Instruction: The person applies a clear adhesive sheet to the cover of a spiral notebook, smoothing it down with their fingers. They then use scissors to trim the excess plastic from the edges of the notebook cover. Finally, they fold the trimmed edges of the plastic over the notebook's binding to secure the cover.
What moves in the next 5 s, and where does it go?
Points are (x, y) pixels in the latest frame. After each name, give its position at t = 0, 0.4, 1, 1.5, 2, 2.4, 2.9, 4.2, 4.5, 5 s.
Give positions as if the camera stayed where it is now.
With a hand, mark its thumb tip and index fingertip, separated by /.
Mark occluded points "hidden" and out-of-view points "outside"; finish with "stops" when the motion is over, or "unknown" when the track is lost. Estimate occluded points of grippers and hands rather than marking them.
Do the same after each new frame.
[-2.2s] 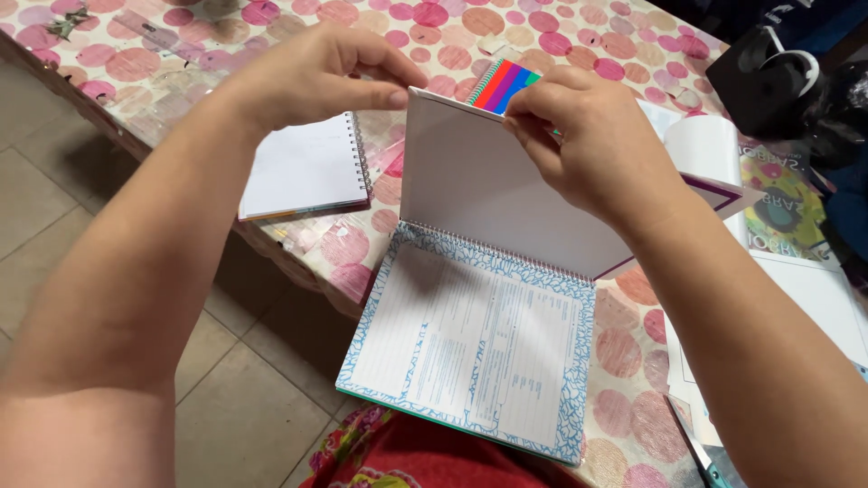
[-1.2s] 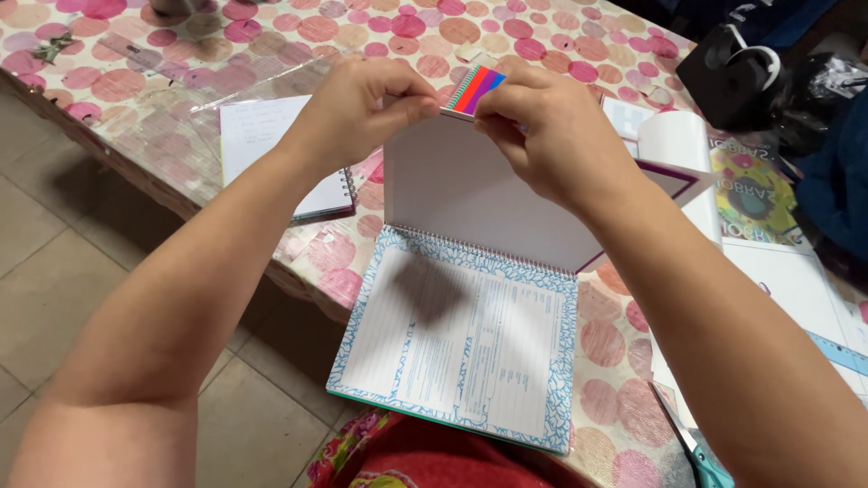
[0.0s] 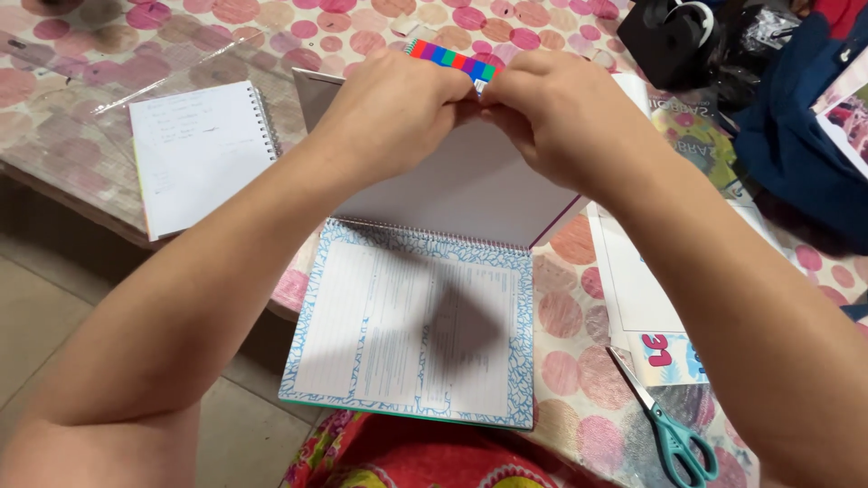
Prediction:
large spiral notebook with blue-bordered page: (426, 241) (422, 245) (421, 249) (422, 250) (420, 250) (420, 252) (420, 251) (441, 245) (445, 245) (457, 245)
left hand: (456, 100)/(442, 117) (470, 103)/(458, 112) (476, 102)/(469, 128) (490, 103)/(479, 122) (499, 106)/(480, 121) (496, 108)/(484, 119) (513, 104)/(513, 134) (529, 112)/(504, 145) (545, 108)/(518, 130) (554, 117)/(532, 139)
right hand: (483, 109)/(485, 104) (488, 115)/(492, 107) (513, 120)/(517, 112) (515, 116)/(513, 103) (501, 118)/(514, 108) (530, 103)/(529, 101) (543, 128)/(537, 118) (565, 126)/(574, 126) (583, 117)/(575, 116) (610, 122)/(603, 125)

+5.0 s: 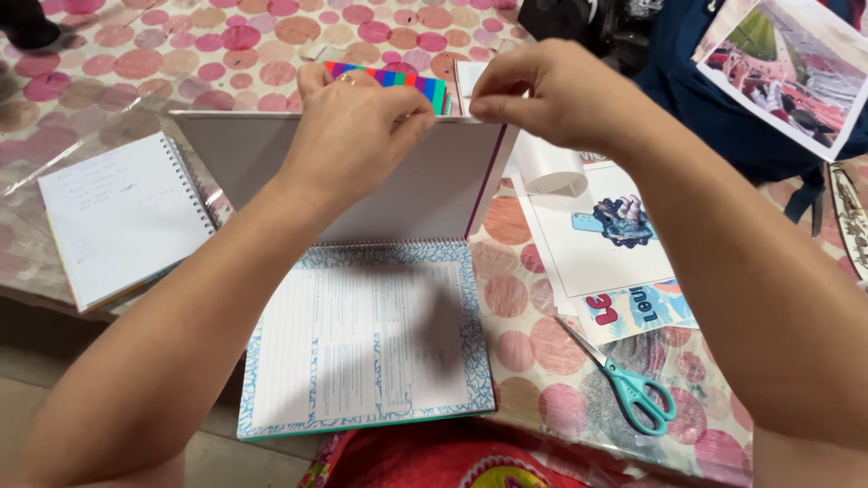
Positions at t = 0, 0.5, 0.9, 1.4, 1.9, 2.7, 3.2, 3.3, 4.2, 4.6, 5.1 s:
large spiral notebook with blue-bordered page: (369, 249) (378, 245) (384, 245) (388, 245) stops
left hand: (427, 113)/(416, 136) (465, 107)/(450, 132) (457, 107)/(446, 130) (472, 109)/(466, 119) (491, 111)/(469, 136) (496, 120)/(492, 121) stops
right hand: (478, 107)/(476, 111) (488, 118)/(489, 113) (494, 84)/(490, 86) (506, 118)/(493, 110) (525, 124)/(526, 107) (514, 131)/(517, 124) (507, 132)/(512, 126) (510, 134)/(515, 127) (494, 174)/(520, 145) (521, 124)/(533, 106) (518, 120)/(528, 108)

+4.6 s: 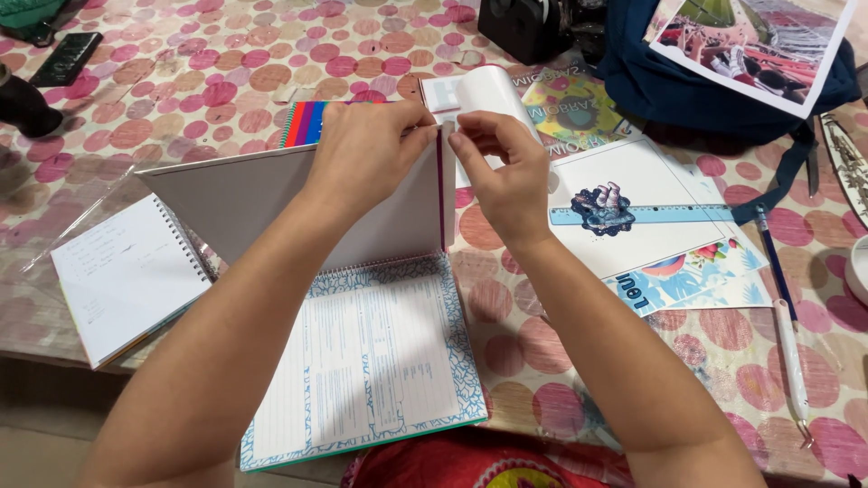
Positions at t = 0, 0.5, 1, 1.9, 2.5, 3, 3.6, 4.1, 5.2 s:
right hand: (453, 136)/(462, 118) (446, 135)/(453, 122) (448, 137)/(448, 131) (450, 139)/(450, 132) (447, 137)/(444, 135) (444, 139)/(437, 138) (464, 154)/(456, 142) (443, 164)/(450, 157) (434, 164)/(436, 157)

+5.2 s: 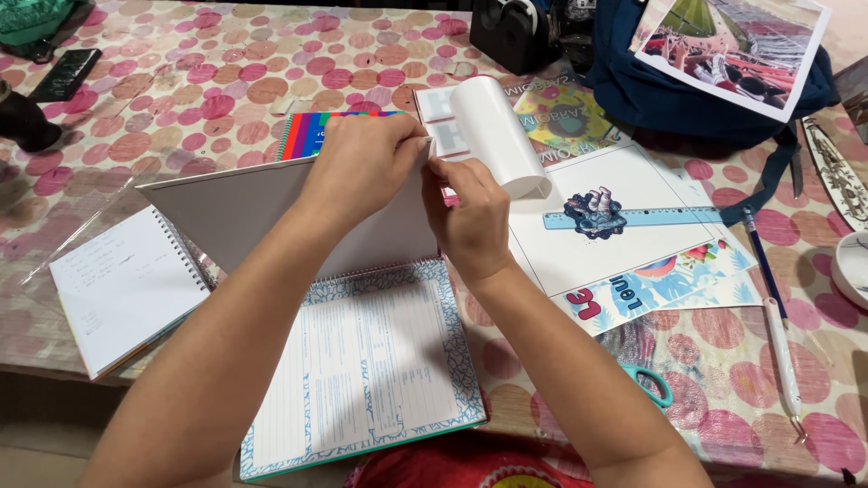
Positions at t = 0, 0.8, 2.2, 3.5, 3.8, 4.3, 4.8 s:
left hand: (417, 143)/(418, 143) (415, 143)/(417, 144) (407, 157)/(403, 135) (427, 162)/(412, 169) (426, 160)/(412, 166) (423, 164)/(412, 169) (429, 158)/(407, 170)
right hand: (428, 170)/(430, 163) (425, 171)/(430, 163) (435, 227)/(437, 226) (430, 225)/(434, 225) (442, 240)/(436, 226) (441, 238)/(431, 230) (440, 241)/(440, 243)

